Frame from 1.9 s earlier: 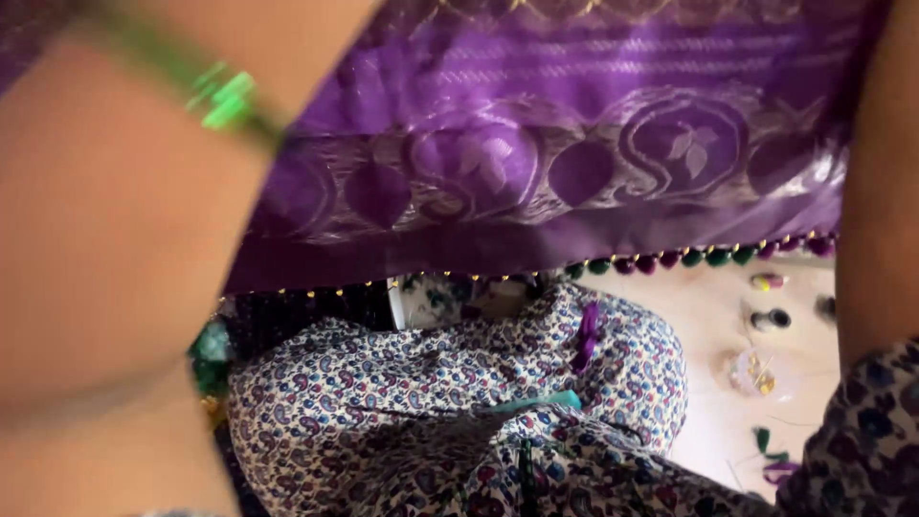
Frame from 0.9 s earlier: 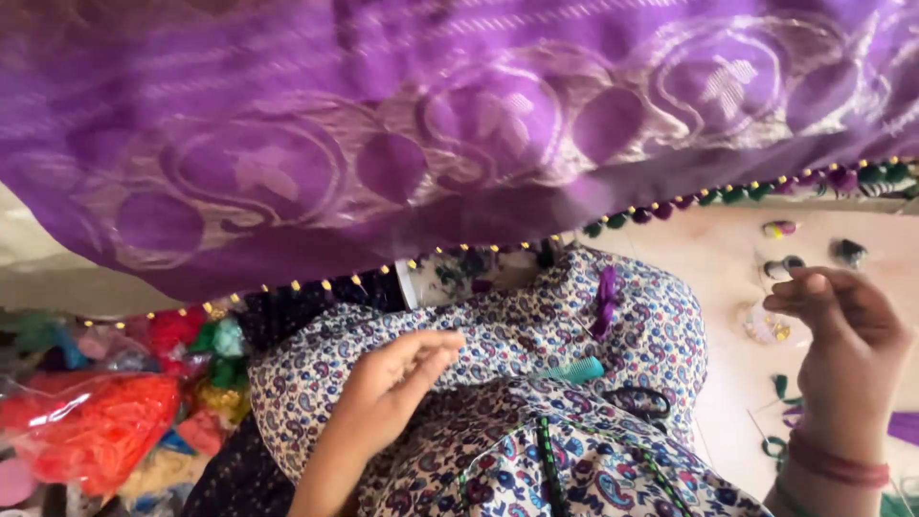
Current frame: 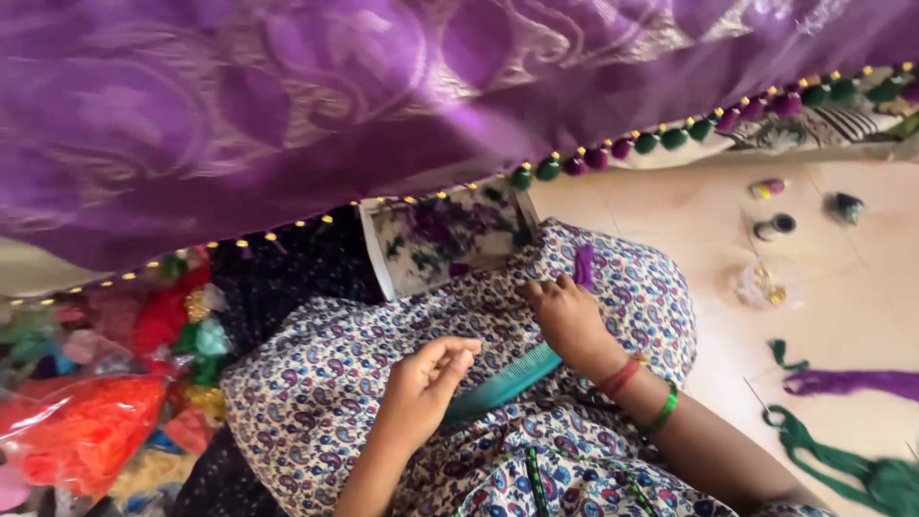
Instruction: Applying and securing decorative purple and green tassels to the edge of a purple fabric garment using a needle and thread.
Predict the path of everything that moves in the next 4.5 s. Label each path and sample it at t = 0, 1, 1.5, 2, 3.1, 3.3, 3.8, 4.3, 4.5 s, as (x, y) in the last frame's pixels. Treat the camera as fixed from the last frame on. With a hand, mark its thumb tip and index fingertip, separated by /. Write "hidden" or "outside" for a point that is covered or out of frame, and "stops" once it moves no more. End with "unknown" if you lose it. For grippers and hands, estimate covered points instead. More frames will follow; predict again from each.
purple thread tassel: (583, 269) (324, 367) (290, 372) (378, 333) (467, 274) (464, 290) (466, 283) (451, 280) (458, 284)
purple patterned sari fabric: (373, 98) (373, 98) (373, 98) (373, 98) (373, 98) (373, 98) (346, 117) (347, 107) (359, 106)
sewing needle: hidden hidden hidden hidden (578, 229) (607, 214) (589, 223) (564, 219) (569, 222)
left hand: (467, 357)/(477, 348) (357, 375)/(365, 387) (329, 367)/(336, 383) (421, 335)/(425, 349) (467, 234)/(446, 195) (493, 187)/(495, 176) (503, 194)/(499, 175) (460, 186)/(462, 170) (466, 185)/(468, 175)
right hand: (541, 301)/(534, 289) (696, 101)/(689, 81) unknown

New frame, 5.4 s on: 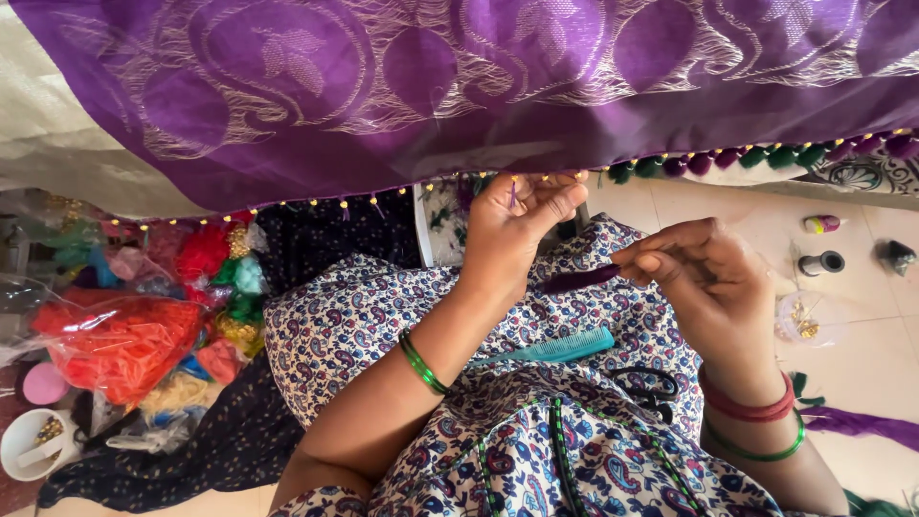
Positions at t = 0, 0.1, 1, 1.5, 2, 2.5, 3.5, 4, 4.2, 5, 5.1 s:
purple thread tassel: (580, 279) (584, 282) (616, 265) (608, 245) (605, 239) hidden hidden hidden hidden hidden hidden
purple patterned sari fabric: (474, 92) (474, 92) (478, 91) (476, 100) (477, 103) (469, 97) (451, 111) (453, 116) (454, 116) (461, 114) (461, 113)
left hand: (572, 192)/(572, 173) (573, 190)/(572, 177) (580, 223)/(584, 217) (583, 248)/(581, 233) (584, 250)/(581, 236) (587, 253)/(591, 239) (585, 261)/(582, 257) stops
right hand: (653, 253)/(650, 248) (651, 254)/(648, 249) (644, 230)/(633, 209) (641, 233)/(618, 217) (640, 233)/(618, 219) (621, 231)/(625, 222) (624, 242)/(611, 229) stops

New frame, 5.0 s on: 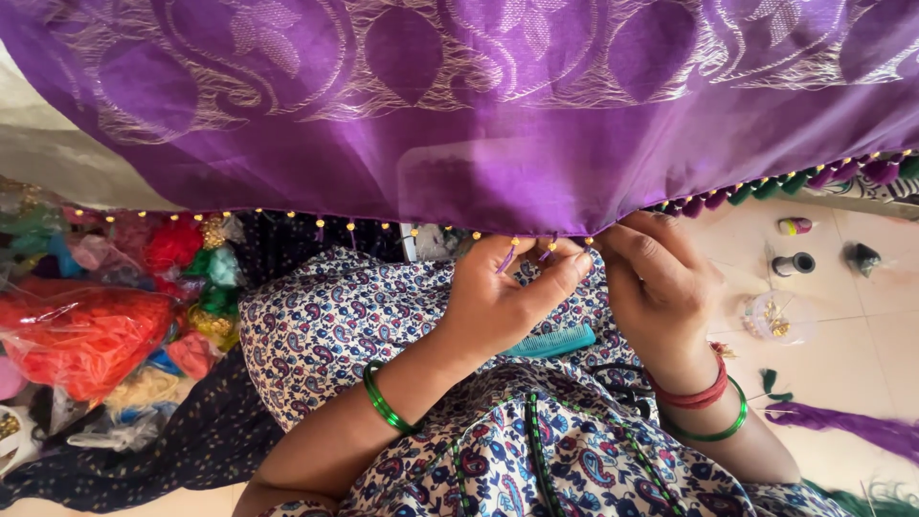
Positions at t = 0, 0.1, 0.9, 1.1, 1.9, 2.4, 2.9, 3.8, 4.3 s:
left hand: (583, 263)/(579, 261) (582, 263)/(579, 261) (578, 265)/(577, 263) (580, 262)/(576, 261) (584, 265)/(582, 265) (583, 264)/(580, 262) (574, 264)/(576, 253) (602, 237)/(621, 232) (611, 232)/(625, 235)
right hand: (617, 244)/(607, 233) (617, 244)/(608, 233) (617, 245)/(608, 233) (619, 245)/(609, 232) (622, 246)/(612, 234) (615, 242)/(609, 233) (622, 263)/(617, 262) (647, 236)/(655, 247) (686, 204)/(705, 212)

